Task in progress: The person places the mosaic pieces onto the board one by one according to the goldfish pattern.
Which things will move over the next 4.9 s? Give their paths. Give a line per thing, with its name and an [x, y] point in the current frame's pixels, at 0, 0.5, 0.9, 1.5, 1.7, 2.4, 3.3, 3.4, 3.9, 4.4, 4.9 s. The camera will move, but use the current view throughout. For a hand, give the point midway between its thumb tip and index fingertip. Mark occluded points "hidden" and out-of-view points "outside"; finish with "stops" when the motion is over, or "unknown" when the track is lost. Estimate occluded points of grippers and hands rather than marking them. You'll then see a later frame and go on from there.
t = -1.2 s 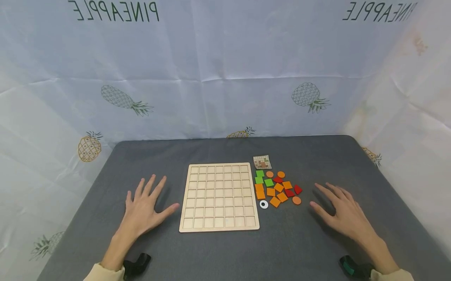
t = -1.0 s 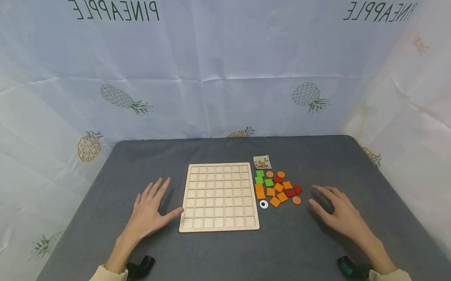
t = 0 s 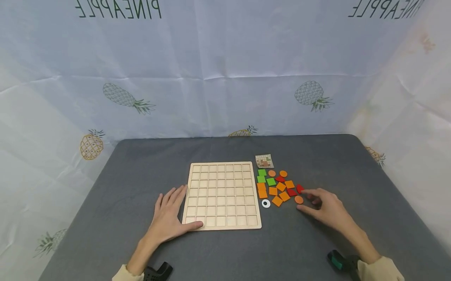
salmon-orange round mosaic piece: [299, 200] [299, 200] [299, 199] [283, 190] [273, 188] [223, 189] [190, 210] stops
right hand: [300, 204] [300, 206] [302, 204] [283, 194] [273, 192] [221, 193] [189, 215] stops

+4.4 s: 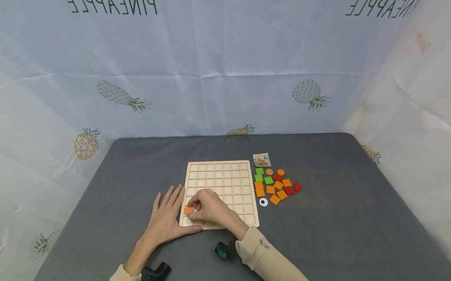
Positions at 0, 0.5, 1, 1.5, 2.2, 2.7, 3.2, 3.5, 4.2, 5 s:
right hand: [187, 214] [187, 213] [186, 213] [188, 210] [210, 190] [237, 172] [268, 162] [273, 165] [270, 171] [269, 173]

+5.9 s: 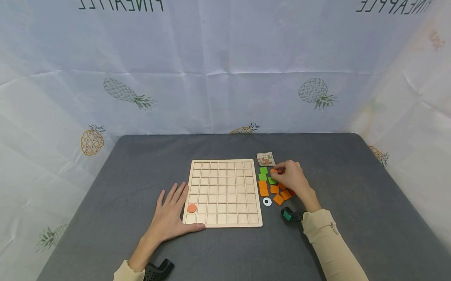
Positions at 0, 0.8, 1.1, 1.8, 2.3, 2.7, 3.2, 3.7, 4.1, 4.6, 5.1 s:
salmon-orange round mosaic piece: [273, 171] [273, 170] [272, 170] [266, 169] [256, 169] [243, 170] [223, 174] [213, 178] [208, 180] [205, 183] [201, 184]
right hand: [274, 174] [272, 173] [271, 172] [265, 171] [254, 171] [240, 171] [220, 177] [210, 180] [204, 182] [201, 186] [198, 186]

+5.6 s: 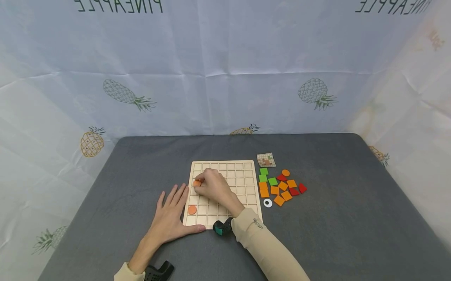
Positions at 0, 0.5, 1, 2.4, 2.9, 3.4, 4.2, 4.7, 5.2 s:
right hand: [194, 185] [192, 184] [192, 184] [191, 184] [190, 187] [188, 201] [191, 213] stops

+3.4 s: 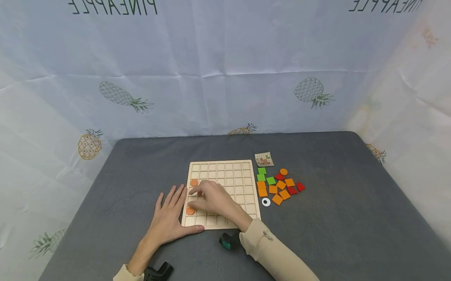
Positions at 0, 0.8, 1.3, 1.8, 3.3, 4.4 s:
salmon-orange round mosaic piece: [190, 211] [190, 210] [190, 210] [191, 210] [192, 200] [192, 200]
right hand: [186, 202] [189, 213] [189, 213] [190, 214] [190, 201] [264, 166]

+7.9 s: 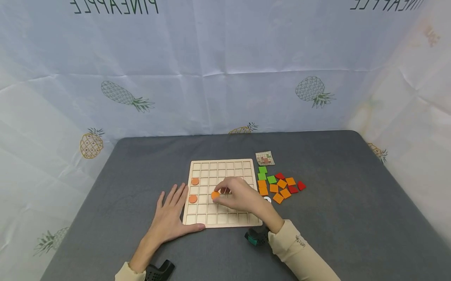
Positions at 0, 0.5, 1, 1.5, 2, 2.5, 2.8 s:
bright orange round mosaic piece: [215, 195] [204, 207] stops
right hand: [213, 200] [201, 211] [200, 212] [199, 212] [199, 209] [210, 196] [228, 191]

